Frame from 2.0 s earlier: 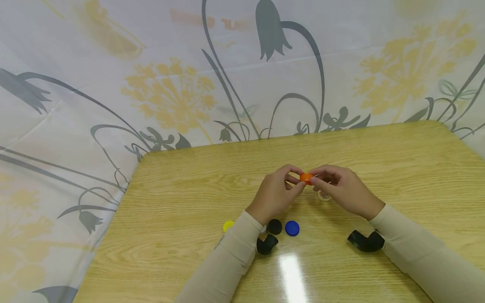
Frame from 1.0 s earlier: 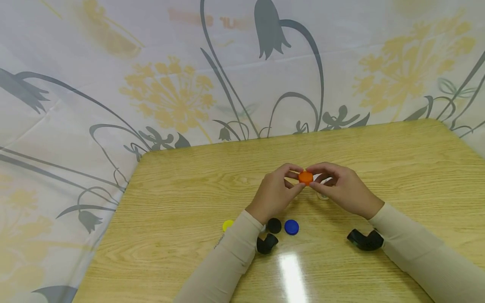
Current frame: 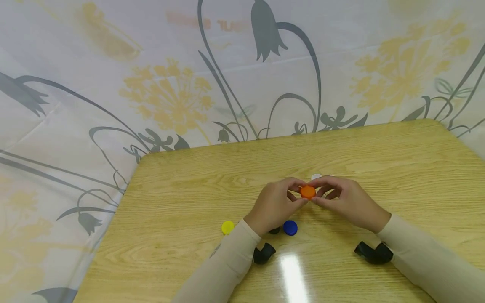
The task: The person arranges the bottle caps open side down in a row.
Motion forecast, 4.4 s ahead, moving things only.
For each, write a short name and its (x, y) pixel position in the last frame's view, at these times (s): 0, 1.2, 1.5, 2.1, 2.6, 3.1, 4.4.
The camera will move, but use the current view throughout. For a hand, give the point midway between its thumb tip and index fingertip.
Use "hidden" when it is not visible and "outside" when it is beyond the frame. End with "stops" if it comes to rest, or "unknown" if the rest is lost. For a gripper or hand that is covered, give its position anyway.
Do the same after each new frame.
orange bottle cap: (308, 192) (307, 218) (307, 221) (307, 224) stops
left hand: (310, 193) (307, 220) (307, 223) (306, 226) (306, 226) (306, 226) (316, 191)
right hand: (309, 192) (309, 219) (309, 222) (308, 223) (308, 226) (308, 226) (329, 193)

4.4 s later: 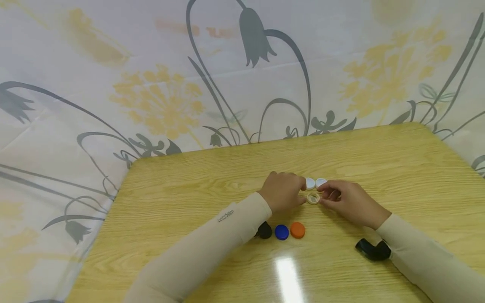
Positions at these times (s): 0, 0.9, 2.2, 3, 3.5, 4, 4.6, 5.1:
cream bottle cap with printed top: (313, 198) (314, 198) (314, 195) (315, 187) stops
left hand: (306, 194) (309, 197) (312, 194) (314, 189) stops
right hand: (319, 196) (317, 197) (317, 195) (318, 189) stops

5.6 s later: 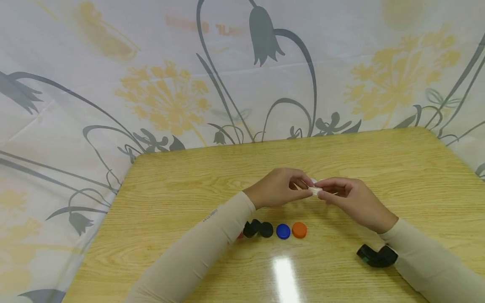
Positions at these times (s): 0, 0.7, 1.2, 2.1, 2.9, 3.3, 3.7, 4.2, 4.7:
cream bottle cap with printed top: (315, 191) (315, 191) (317, 206) (317, 225) (315, 228) stops
left hand: (314, 192) (314, 195) (316, 210) (317, 228) (315, 229) (315, 230) (315, 230) (315, 230) (317, 220)
right hand: (317, 190) (317, 192) (317, 207) (316, 226) (316, 229) (317, 229) (316, 230) (317, 229) (323, 206)

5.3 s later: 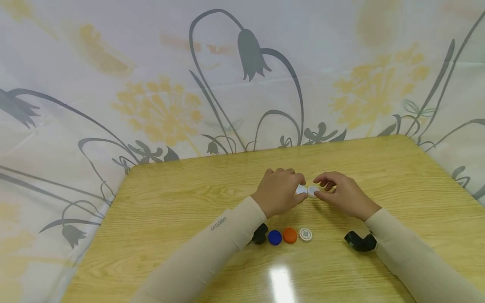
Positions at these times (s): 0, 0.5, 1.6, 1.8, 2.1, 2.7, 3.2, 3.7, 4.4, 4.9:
white bottle cap with blue top: (313, 191) (313, 191) (313, 191) (313, 191) (313, 191) (315, 185) (315, 180) (312, 179) stops
left hand: (307, 190) (311, 187) (311, 190) (311, 190) (310, 190) (314, 186) (314, 182) (311, 179) stops
right hand: (315, 188) (317, 189) (316, 191) (315, 191) (316, 192) (317, 187) (316, 181) (312, 182) (311, 182) (313, 177)

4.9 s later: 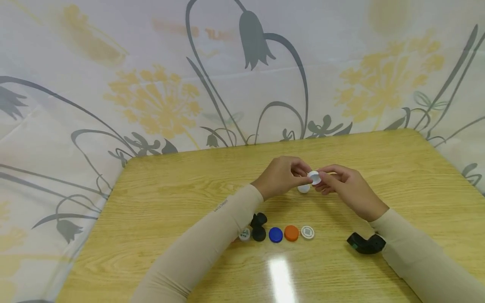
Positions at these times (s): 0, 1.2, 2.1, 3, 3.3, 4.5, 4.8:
white bottle cap with blue top: (314, 178) (311, 178) (311, 183) (319, 200) (320, 207) (320, 221) (320, 222)
left hand: (313, 178) (310, 180) (310, 186) (316, 201) (319, 207) (319, 221) (319, 223)
right hand: (317, 174) (314, 180) (313, 185) (321, 200) (322, 207) (321, 222) (322, 223)

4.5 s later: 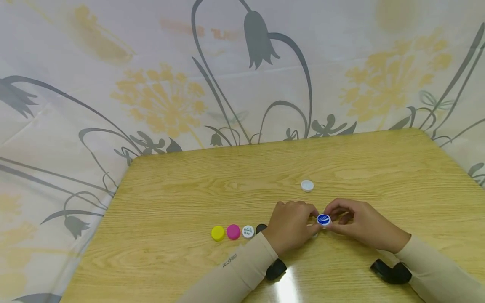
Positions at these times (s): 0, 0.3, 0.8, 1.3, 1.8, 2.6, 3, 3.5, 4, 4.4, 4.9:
left hand: (322, 220) (323, 222) (323, 223) (323, 226) (323, 226) (316, 205) (305, 185) (306, 180) (304, 184) stops
right hand: (325, 221) (326, 221) (325, 222) (325, 225) (325, 225) (325, 202) (316, 185) (311, 183) (312, 185) stops

